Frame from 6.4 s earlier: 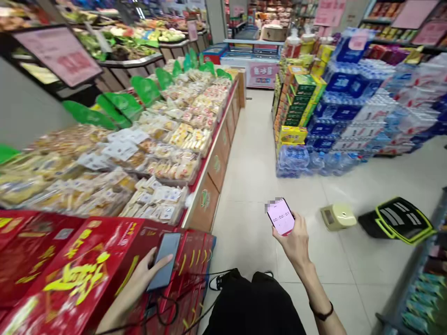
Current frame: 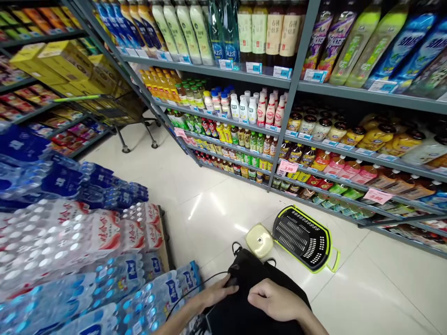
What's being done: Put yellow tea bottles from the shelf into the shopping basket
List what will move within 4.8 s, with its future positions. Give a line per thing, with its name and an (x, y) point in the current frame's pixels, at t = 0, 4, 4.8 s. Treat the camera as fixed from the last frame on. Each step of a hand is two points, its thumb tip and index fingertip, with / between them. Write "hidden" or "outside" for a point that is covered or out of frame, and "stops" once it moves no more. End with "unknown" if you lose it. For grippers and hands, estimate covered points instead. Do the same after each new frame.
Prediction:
black shopping basket with green handles: (302, 238) (292, 229) (289, 224)
right hand: (249, 298)/(265, 302) (274, 210)/(271, 212) unknown

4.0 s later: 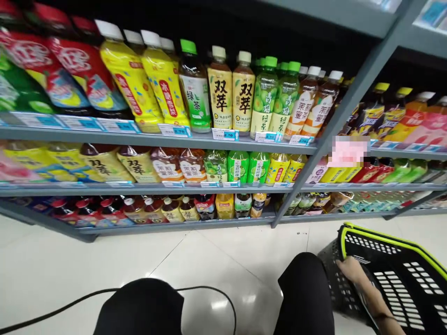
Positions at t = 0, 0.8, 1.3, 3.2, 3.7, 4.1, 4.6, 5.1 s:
black shopping basket with green handles: (391, 284) (385, 285) (382, 285) (248, 275) stops

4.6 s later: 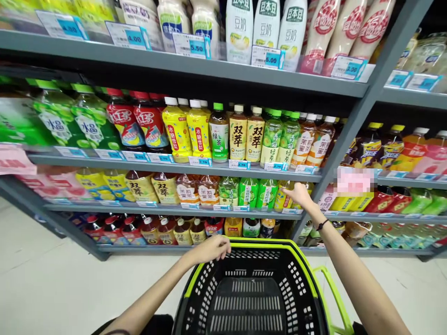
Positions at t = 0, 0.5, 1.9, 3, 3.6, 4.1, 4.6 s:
yellow tea bottle with white cap: (284, 195) (286, 195) (289, 244) (250, 261) (250, 281) (252, 281) (257, 265)
left hand: (233, 243)/(229, 253) (270, 199)/(276, 186) (285, 234)/(280, 206) (239, 239)/(246, 227) (236, 256)/(251, 243) (238, 250)/(251, 238) (238, 229)/(247, 231)
right hand: (281, 189)/(287, 189) (285, 188)/(291, 187) (312, 220)/(283, 227) (261, 278)/(263, 257) (255, 306)/(252, 285) (260, 296)/(257, 281) (283, 258)/(257, 273)

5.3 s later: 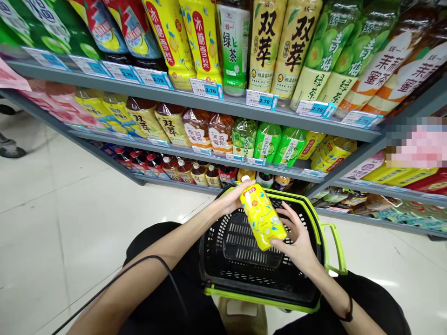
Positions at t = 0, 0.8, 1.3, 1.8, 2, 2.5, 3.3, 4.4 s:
left hand: (255, 182)/(260, 190) (255, 178)/(260, 187) (256, 175)/(260, 184) (244, 177)/(248, 180) (242, 177)/(247, 179) (251, 178)/(257, 183) (256, 179)/(261, 180) unknown
right hand: (275, 239)/(283, 204) (286, 215)/(264, 221) (280, 223)/(278, 204) (269, 242)/(276, 210) (273, 232)/(266, 213) (266, 239)/(278, 206) (265, 237)/(275, 205) (286, 249)/(285, 238)

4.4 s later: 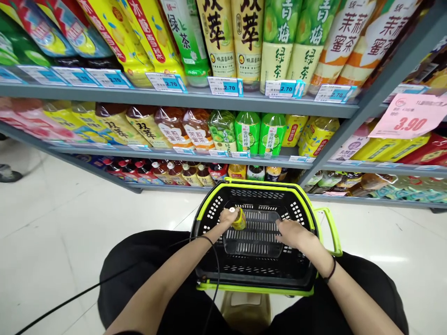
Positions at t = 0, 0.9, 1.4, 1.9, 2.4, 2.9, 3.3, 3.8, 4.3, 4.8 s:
yellow tea bottle with white cap: (318, 137) (318, 137) (318, 137) (305, 138) (299, 136) (304, 145) (276, 190) (253, 188) (246, 205) (250, 211)
right hand: (278, 237)/(277, 227) (274, 231)/(275, 228) (315, 140)/(319, 125) (308, 125)/(319, 120) (289, 132)/(299, 118) (303, 146)/(310, 136) (293, 170)/(293, 163) (271, 201)/(246, 200) (250, 225)/(253, 206) (270, 217)/(247, 223)

